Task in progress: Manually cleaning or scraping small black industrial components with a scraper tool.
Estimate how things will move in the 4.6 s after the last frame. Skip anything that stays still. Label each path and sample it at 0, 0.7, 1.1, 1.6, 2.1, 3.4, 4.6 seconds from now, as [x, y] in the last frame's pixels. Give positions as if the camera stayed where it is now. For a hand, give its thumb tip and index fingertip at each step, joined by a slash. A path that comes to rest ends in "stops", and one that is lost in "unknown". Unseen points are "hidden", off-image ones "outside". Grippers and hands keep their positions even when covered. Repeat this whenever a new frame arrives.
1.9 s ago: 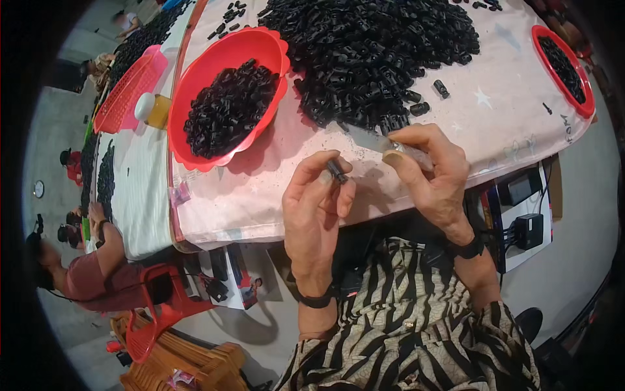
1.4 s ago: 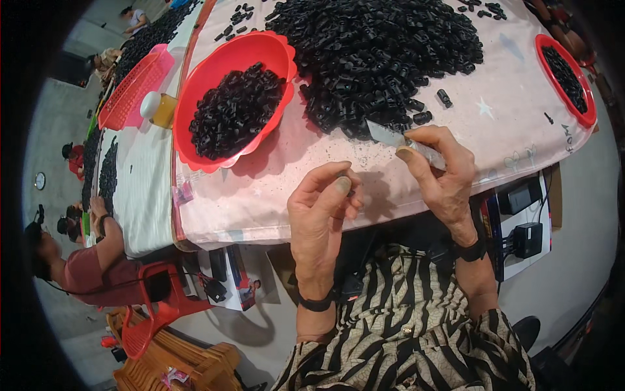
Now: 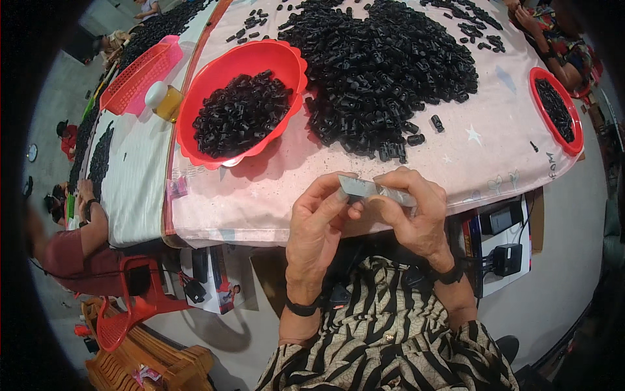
metal scraper knife: [376, 191] [368, 201] [361, 201] [354, 197] [348, 195] [355, 200] [418, 145]
small black plastic component: [353, 197] [344, 185] [339, 184] [337, 182] [334, 179] [332, 183] [338, 189]
left hand: [338, 190]/[344, 177] [332, 189]/[339, 168] [325, 188]/[336, 170] [325, 186]/[334, 170] [324, 190]/[326, 167] [319, 189]/[329, 170] [327, 187]/[334, 169]
right hand: [378, 197]/[384, 180] [371, 207]/[379, 191] [363, 209]/[373, 194] [357, 204]/[366, 193] [349, 203]/[361, 191] [358, 209]/[369, 195] [416, 151]/[423, 143]

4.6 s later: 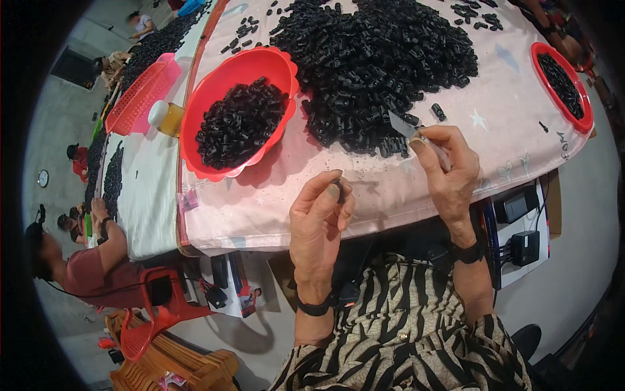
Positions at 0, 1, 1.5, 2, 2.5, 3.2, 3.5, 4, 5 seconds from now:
metal scraper knife: [418, 138] [410, 145] [396, 173] [360, 201] [374, 188] [410, 153] [407, 152] [404, 152] [442, 136]
left hand: [327, 190]/[334, 171] [334, 196]/[338, 174] [326, 189]/[332, 167] [321, 191]/[332, 171] [325, 190]/[330, 167] [333, 197]/[336, 172] [334, 196]/[336, 168] [333, 193]/[337, 171] [391, 172]/[388, 158]
right hand: [416, 144]/[423, 135] [408, 149]/[417, 139] [392, 182]/[402, 166] [365, 209]/[371, 191] [371, 200]/[381, 186] [411, 158]/[418, 147] [407, 159]/[414, 146] [405, 158]/[412, 146] [444, 145]/[448, 137]

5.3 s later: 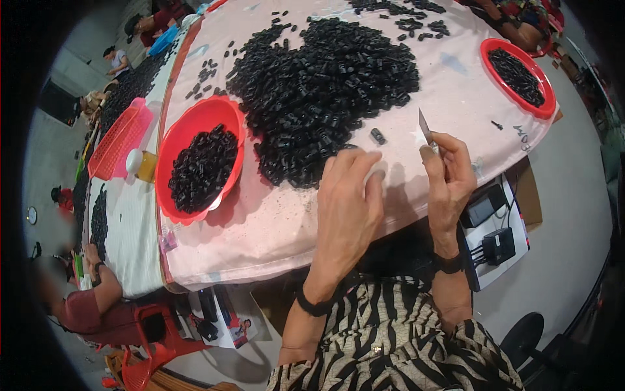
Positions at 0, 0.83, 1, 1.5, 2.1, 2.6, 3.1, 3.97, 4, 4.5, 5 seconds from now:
metal scraper knife: [430, 139] [402, 157] [368, 171] [363, 177] [364, 178] [359, 173] [345, 191] [339, 205] [338, 208] [325, 212] [330, 211]
small black plastic component: [378, 136] [338, 179] [308, 194] [296, 217] [293, 220] [292, 220] [296, 220] [300, 219] [300, 218] [318, 222] [304, 222]
left hand: [372, 175]/[375, 159] [336, 186]/[336, 170] [307, 203]/[303, 186] [296, 229]/[294, 202] [280, 220]/[289, 201] [281, 223]/[289, 203] [293, 226]/[295, 209] [294, 226]/[291, 210] [294, 226]/[290, 211] [305, 228]/[309, 211] [291, 223]/[299, 206]
right hand: [425, 151]/[431, 138] [396, 166]/[405, 151] [369, 180]/[379, 163] [361, 187]/[366, 170] [362, 187]/[369, 169] [359, 181]/[364, 164] [344, 202]/[348, 182] [339, 214]/[341, 195] [338, 217]/[339, 198] [326, 222]/[326, 202] [333, 217]/[335, 200]

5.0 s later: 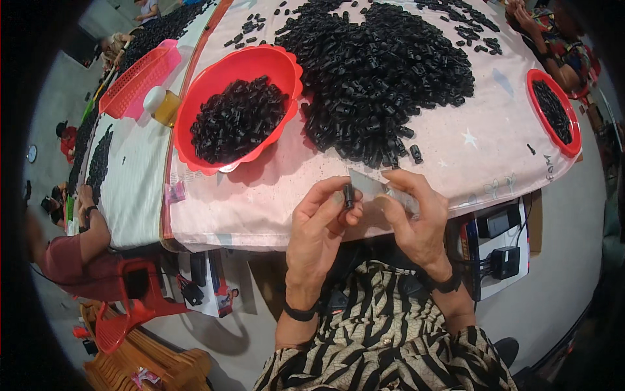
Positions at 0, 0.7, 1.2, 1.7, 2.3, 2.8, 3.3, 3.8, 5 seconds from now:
metal scraper knife: [382, 190] [363, 209] [360, 207] [356, 206] [359, 207] [359, 202] [403, 167] [418, 155] [364, 208]
small black plastic component: [349, 195] [343, 191] [341, 191] [339, 191] [339, 189] [339, 187] [345, 197] [349, 199] [343, 190]
left hand: [336, 195]/[346, 178] [329, 199]/[340, 179] [329, 198]/[339, 179] [328, 200]/[335, 179] [327, 197]/[334, 177] [331, 200]/[332, 176] [333, 197]/[341, 178] [346, 203]/[348, 185] [330, 198]/[339, 178]
right hand: [383, 196]/[390, 179] [365, 216]/[374, 199] [363, 215]/[373, 200] [360, 213]/[369, 201] [364, 215]/[373, 200] [361, 211]/[373, 199] [402, 173]/[412, 164] [416, 158]/[427, 152] [368, 215]/[378, 201]

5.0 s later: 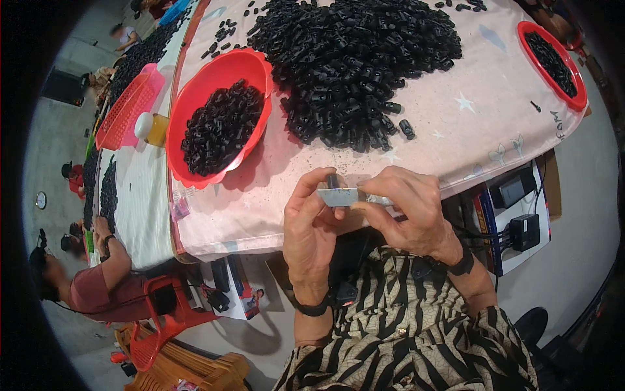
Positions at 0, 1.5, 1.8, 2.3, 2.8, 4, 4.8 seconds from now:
metal scraper knife: [355, 197] [396, 145] [365, 191] [355, 195] [364, 173] [365, 185] [365, 177]
small black plastic component: [332, 182] [336, 182] [334, 177] [336, 180] [335, 187] [332, 188] [339, 193]
right hand: [362, 204]/[368, 188] [395, 149]/[404, 138] [368, 198]/[377, 181] [360, 205]/[368, 186] [364, 181]/[375, 168] [369, 190]/[378, 175] [364, 188]/[375, 173]

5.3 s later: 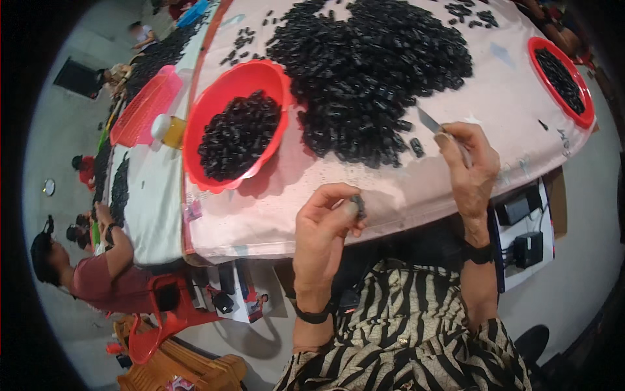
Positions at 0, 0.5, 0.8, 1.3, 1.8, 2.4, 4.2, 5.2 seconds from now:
metal scraper knife: [440, 132] [440, 136] [437, 137] [444, 138] [443, 139] [442, 140] [438, 143] [436, 144]
small black plastic component: [417, 147] [417, 147] [417, 147] [388, 167] [356, 188] [354, 192] [348, 199] [341, 194]
left hand: [345, 204]/[351, 190] [255, 148]/[240, 137] [395, 168]/[395, 158] [414, 179]/[422, 151] [357, 197]/[351, 170] [357, 208]/[351, 174] [338, 192]/[343, 177] [328, 188]/[339, 176]
right hand: [441, 137]/[448, 128] [437, 138]/[446, 132] [435, 142]/[443, 134] [443, 143]/[449, 133] [440, 143]/[449, 133] [440, 144]/[447, 135] [436, 148]/[442, 137] [435, 150]/[440, 138]

